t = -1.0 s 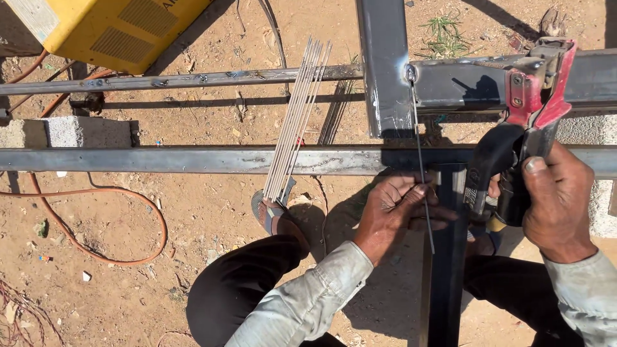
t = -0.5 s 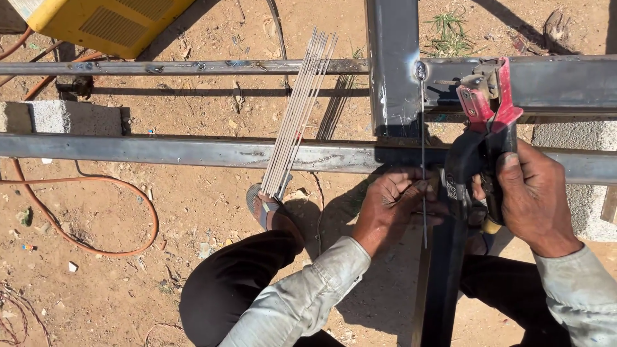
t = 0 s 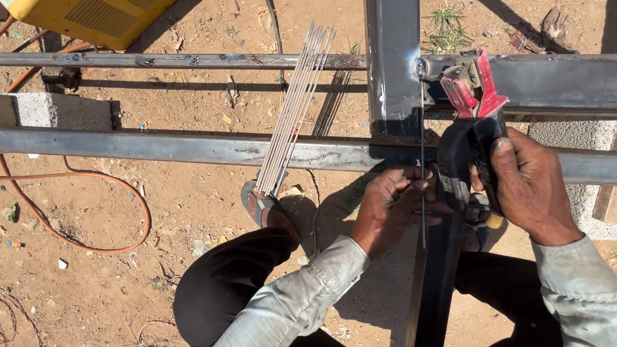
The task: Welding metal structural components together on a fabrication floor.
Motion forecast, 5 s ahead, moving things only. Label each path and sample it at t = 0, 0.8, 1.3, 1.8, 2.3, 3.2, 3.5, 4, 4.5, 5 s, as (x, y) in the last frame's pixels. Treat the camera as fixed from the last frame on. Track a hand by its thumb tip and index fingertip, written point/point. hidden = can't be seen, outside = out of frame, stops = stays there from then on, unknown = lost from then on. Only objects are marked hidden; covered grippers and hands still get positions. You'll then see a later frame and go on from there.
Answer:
right hand: (497, 140)/(472, 157) (493, 138)/(467, 149) (498, 141)/(470, 151) (494, 138)/(470, 146) (494, 142)/(476, 147) (498, 142)/(475, 159) (498, 142)/(470, 151) (501, 140)/(468, 148) (498, 144)/(469, 154) (495, 146)/(481, 169)

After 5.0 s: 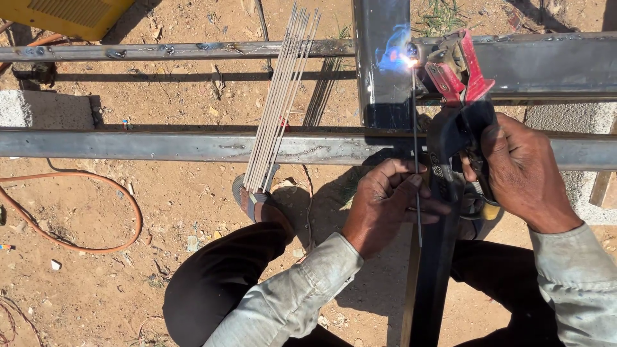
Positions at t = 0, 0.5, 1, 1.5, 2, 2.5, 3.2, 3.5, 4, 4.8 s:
right hand: (490, 131)/(475, 154) (488, 130)/(465, 147) (490, 129)/(460, 136) (485, 134)/(457, 142) (484, 129)/(457, 140) (483, 131)/(455, 140) (480, 132)/(454, 141) (481, 133)/(455, 140) (478, 134)/(453, 146) (477, 136)/(450, 146)

